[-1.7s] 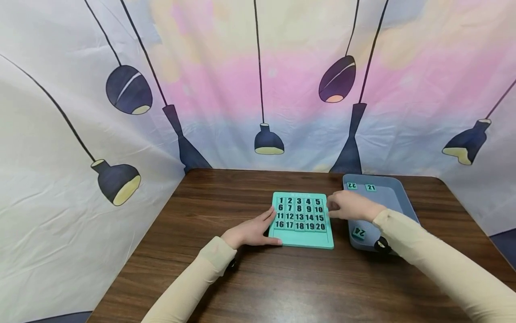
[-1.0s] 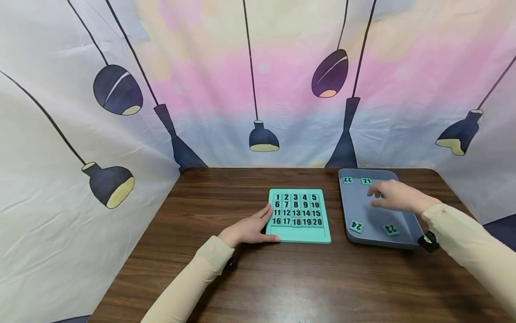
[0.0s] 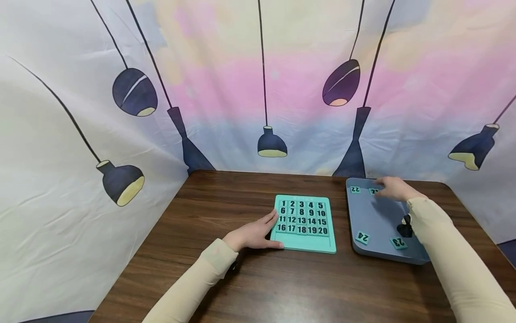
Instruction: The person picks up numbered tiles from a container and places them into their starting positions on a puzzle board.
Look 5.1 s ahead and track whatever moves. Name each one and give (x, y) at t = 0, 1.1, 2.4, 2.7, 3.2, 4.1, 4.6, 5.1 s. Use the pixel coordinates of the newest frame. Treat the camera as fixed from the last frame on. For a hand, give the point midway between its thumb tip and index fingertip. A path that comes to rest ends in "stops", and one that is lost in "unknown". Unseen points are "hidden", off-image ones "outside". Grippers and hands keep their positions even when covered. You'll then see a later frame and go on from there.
green number 21 tile: (374, 191) (376, 200) (307, 221) (291, 234) (283, 235) stops
right hand: (369, 189) (372, 201) (297, 222) (282, 236) (275, 236) (276, 236) (276, 235) (294, 208)

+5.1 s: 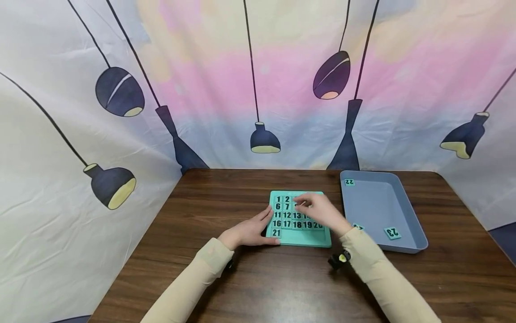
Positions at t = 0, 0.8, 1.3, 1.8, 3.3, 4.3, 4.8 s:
green number 22 tile: (349, 182) (349, 182) (351, 185) (359, 192) (346, 190) (312, 221) (296, 230)
right hand: (289, 204) (341, 176) (345, 186) (356, 194) (339, 192) (304, 224) (288, 233)

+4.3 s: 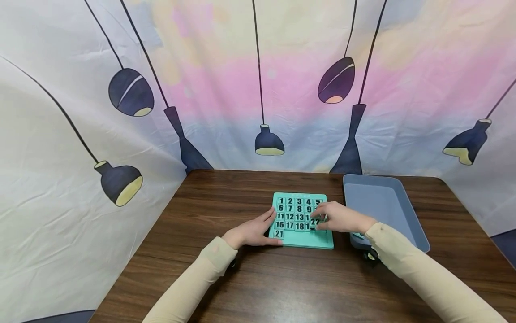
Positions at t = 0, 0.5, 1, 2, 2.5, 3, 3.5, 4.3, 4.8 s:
green number 22 tile: (315, 223) (299, 231) (289, 234) stops
green number 23 tile: (394, 236) (394, 236) (394, 236) (394, 236) (394, 236) (394, 236) (391, 232) (370, 216) (369, 216)
right hand: (307, 225) (291, 233) (280, 236) (308, 222) (357, 220) (380, 237) (383, 235) (369, 214) (364, 219)

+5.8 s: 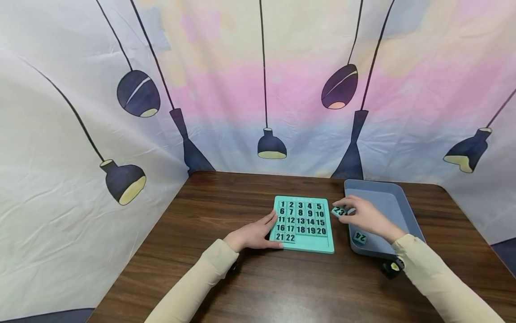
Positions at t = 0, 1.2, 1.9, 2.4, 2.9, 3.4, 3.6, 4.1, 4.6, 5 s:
green number 23 tile: (338, 212) (304, 240) stops
green number 24 tile: (360, 238) (360, 238) (360, 238) (360, 238) (360, 238) (360, 238) (360, 236) (367, 226) (372, 222) (371, 223)
right hand: (330, 212) (297, 240) (294, 241) (319, 219) (345, 213) (352, 235) (353, 241) (358, 229) (365, 225) (367, 226)

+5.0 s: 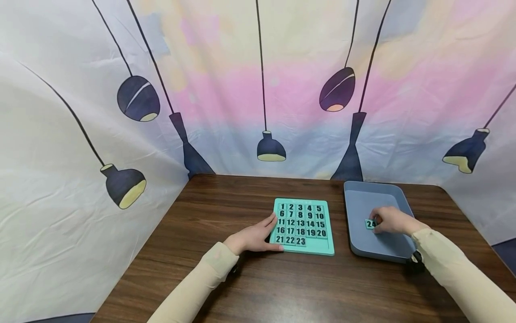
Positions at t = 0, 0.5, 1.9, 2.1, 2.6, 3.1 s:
green number 24 tile: (371, 224) (367, 210) (324, 241) (323, 242) (317, 242) hidden
right hand: (367, 228) (361, 213) (317, 242) (316, 244) (309, 244) unknown

